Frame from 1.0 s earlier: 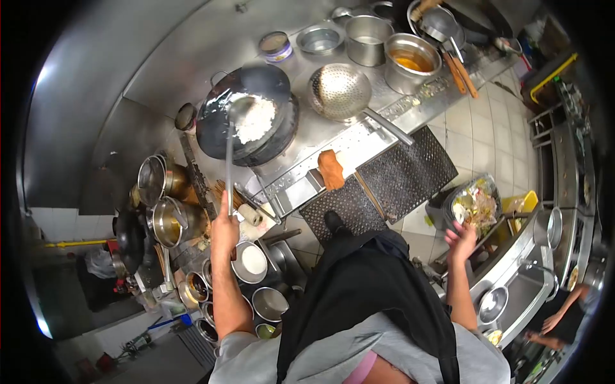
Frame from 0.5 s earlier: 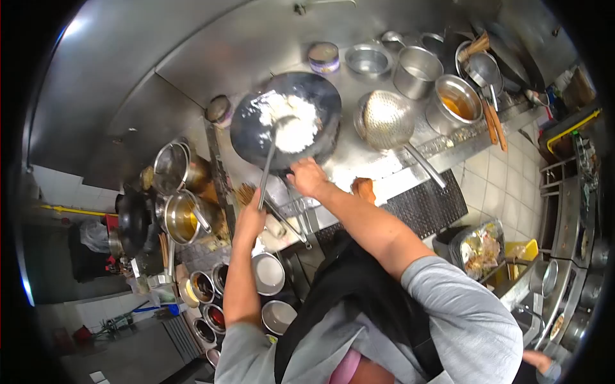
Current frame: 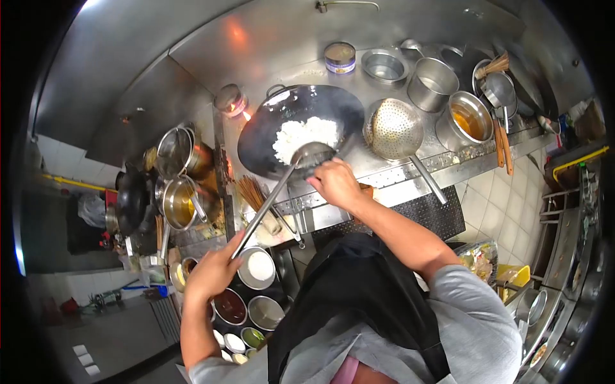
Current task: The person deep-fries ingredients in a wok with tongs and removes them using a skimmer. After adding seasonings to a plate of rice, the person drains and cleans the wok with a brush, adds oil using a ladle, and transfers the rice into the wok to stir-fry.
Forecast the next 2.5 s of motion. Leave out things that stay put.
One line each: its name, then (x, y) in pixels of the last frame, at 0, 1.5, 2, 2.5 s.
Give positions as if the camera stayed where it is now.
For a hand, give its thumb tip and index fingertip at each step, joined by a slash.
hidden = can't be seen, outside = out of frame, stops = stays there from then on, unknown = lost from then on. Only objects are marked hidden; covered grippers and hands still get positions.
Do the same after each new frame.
black wok: (300, 132) (297, 115) (295, 117) (305, 127)
long-handled steel ladle: (277, 192) (289, 149) (274, 140) (266, 174)
white rice: (304, 137) (315, 116) (301, 116) (320, 129)
left hand: (242, 261)/(242, 230) (290, 204)/(279, 184) (282, 182)/(271, 167) (239, 255)/(235, 223)
right hand: (311, 183)/(320, 181) (311, 166)/(316, 167) (312, 168)/(318, 167) (319, 177)/(324, 176)

